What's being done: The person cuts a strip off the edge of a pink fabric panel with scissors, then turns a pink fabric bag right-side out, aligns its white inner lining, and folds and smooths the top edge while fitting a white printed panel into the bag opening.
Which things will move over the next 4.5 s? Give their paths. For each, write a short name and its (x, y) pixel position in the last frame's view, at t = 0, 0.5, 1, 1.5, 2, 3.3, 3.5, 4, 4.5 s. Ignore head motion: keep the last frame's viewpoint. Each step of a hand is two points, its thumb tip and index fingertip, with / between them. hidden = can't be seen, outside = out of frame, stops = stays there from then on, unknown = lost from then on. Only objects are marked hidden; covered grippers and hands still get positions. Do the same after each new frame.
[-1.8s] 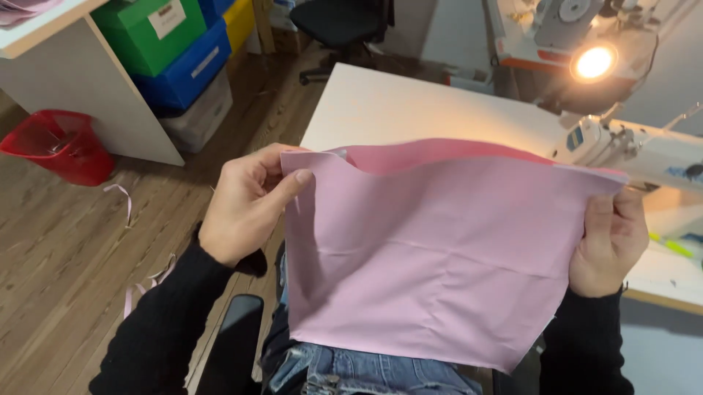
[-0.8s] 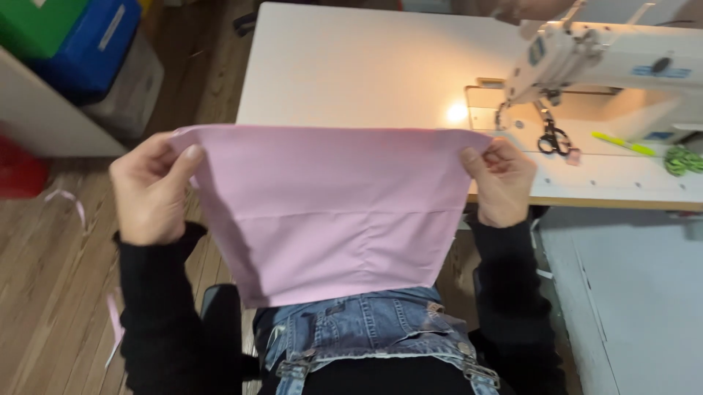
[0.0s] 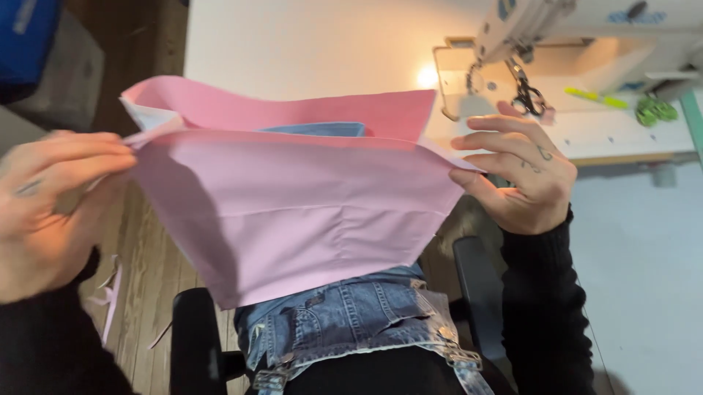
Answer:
pink fabric bag with white side panels and blue inner pocket: (302, 192) (318, 215) (353, 206) (278, 155) (286, 155) (281, 157) (284, 186) (177, 186) (291, 171)
left hand: (132, 176)/(130, 157) (352, 185)/(361, 154) (357, 188)/(347, 172) (432, 159)/(416, 138) (413, 187)/(418, 169) (399, 195)/(387, 172) (350, 248)/(351, 221) outside (140, 41)/(131, 50)
right hand: (450, 164)/(465, 158) (476, 218)/(484, 192) (480, 189)/(477, 136) (477, 154)/(464, 132) (441, 175)/(441, 159) (419, 182)/(420, 150) (404, 174)/(360, 119) outside unknown

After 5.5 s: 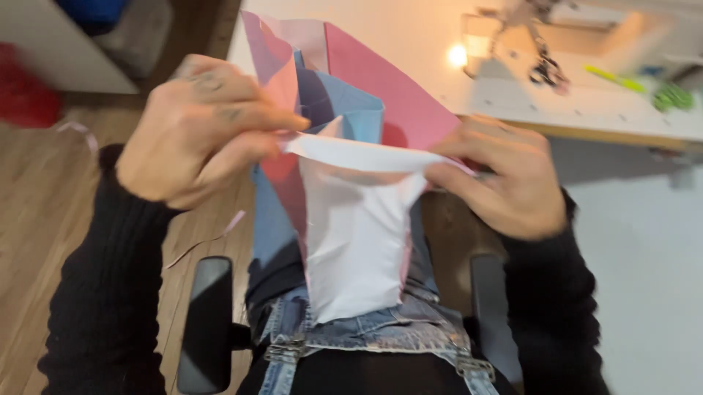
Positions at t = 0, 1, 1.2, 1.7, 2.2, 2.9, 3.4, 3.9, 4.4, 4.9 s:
pink fabric bag with white side panels and blue inner pocket: (349, 170) (380, 185) (382, 182) (372, 176) (361, 171) (357, 145) (364, 132) (349, 141) (347, 146) (347, 155)
left hand: (290, 165)/(298, 122) (272, 222)/(281, 234) (292, 260)/(300, 252) (309, 158)/(299, 156) (304, 154)/(303, 153) (311, 144)/(306, 144) (332, 134)/(332, 131) (321, 130)/(326, 132) (308, 119)/(316, 131) (316, 136)/(313, 136)
right hand: (428, 175)/(430, 159) (507, 235)/(506, 224) (513, 222)/(509, 216) (459, 143)/(477, 135) (413, 157)/(416, 160) (402, 156)/(414, 155) (403, 152)/(410, 147) (380, 147)/(385, 139) (384, 150)/(388, 142) (378, 145)/(383, 133)

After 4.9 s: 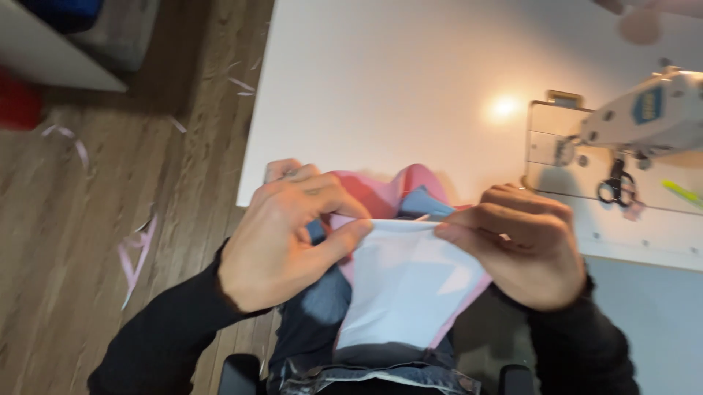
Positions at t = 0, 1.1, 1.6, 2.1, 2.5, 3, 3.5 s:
left hand: (363, 235)/(357, 230) (372, 180)/(370, 159) (441, 216)/(433, 212) (401, 198)/(400, 201) (409, 193)/(399, 194) (409, 188)/(389, 198) (420, 198)/(406, 196)
right hand: (445, 232)/(453, 217) (468, 208)/(478, 206) (457, 211)/(464, 202) (457, 201)/(460, 201) (440, 200)/(445, 191) (444, 195)/(446, 197) (436, 199)/(440, 187)

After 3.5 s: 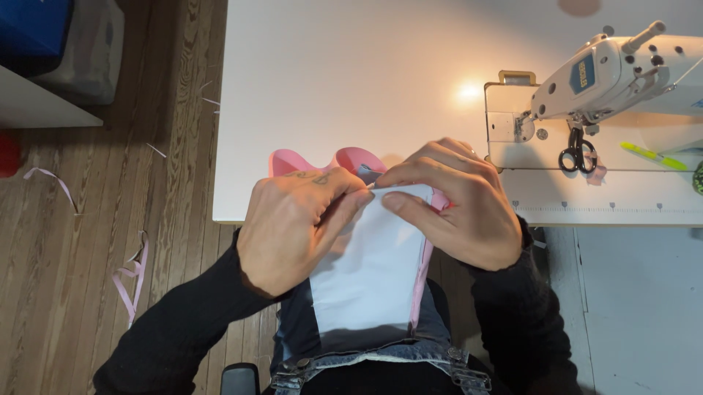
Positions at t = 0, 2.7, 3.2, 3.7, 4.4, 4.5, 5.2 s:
pink fabric bag with white side panels and blue inner pocket: (362, 255) hidden (382, 248) (368, 251) (369, 252) (370, 252) (377, 257)
right hand: (384, 194)/(386, 182) (678, 159)/(681, 157) (623, 203)/(621, 191) (395, 217)/(416, 212) (377, 219)/(385, 215) (379, 218)/(385, 216) (397, 209)/(415, 208)

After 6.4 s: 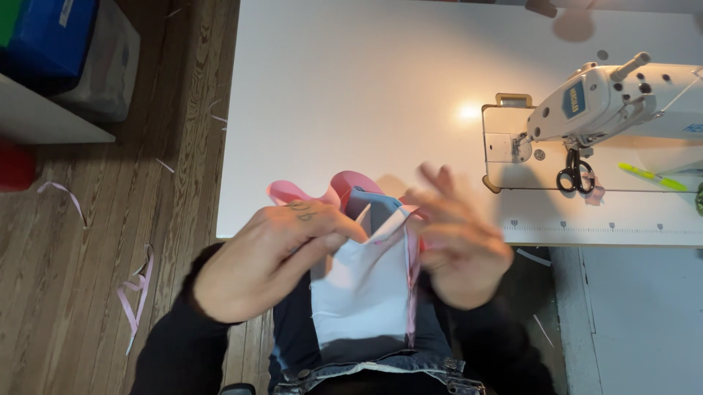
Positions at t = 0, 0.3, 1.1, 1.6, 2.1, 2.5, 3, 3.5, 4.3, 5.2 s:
pink fabric bag with white side panels and blue inner pocket: (362, 269) (361, 280) outside (380, 312) (366, 304) (390, 268) (384, 280) (371, 277) (368, 267) (378, 254)
left hand: (341, 242)/(353, 238) (326, 253)/(320, 240) outside (230, 193)/(237, 191) (335, 317)/(346, 272) (343, 260)/(330, 220) (286, 183)/(291, 182) (293, 214)/(296, 215) (285, 208)/(286, 213) (294, 204)/(296, 206)
right hand: (413, 247)/(409, 218) (391, 175)/(380, 202) (494, 354)/(468, 323) (448, 238)/(449, 218) (466, 276)/(448, 204) (473, 218)/(477, 186) (370, 220)/(371, 196) (381, 235)/(365, 226) (328, 211)/(337, 210) (403, 208)/(416, 218)

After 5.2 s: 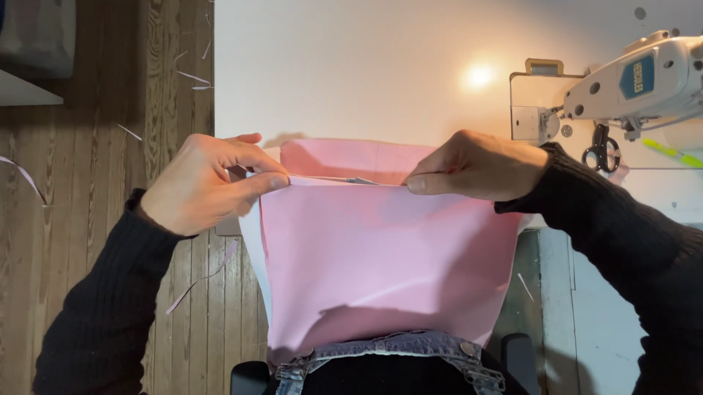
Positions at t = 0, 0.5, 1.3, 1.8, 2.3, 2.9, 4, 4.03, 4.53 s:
pink fabric bag with white side panels and blue inner pocket: (384, 241) (383, 246) (372, 253) (372, 250) (373, 248) (375, 249) (371, 253) (370, 253) (376, 253)
left hand: (281, 180)/(283, 183) (282, 184)/(283, 187) (243, 130)/(261, 122) (309, 194)/(308, 191) (302, 194)/(299, 192) (311, 200)/(314, 190) (267, 191)/(268, 186) (266, 190)/(267, 186) (293, 196)/(292, 191)
right hand: (414, 185)/(425, 196) (359, 194)/(358, 194) (360, 197)/(366, 193) (360, 193)/(365, 192) (361, 194)/(366, 187) (340, 196)/(346, 194) stops

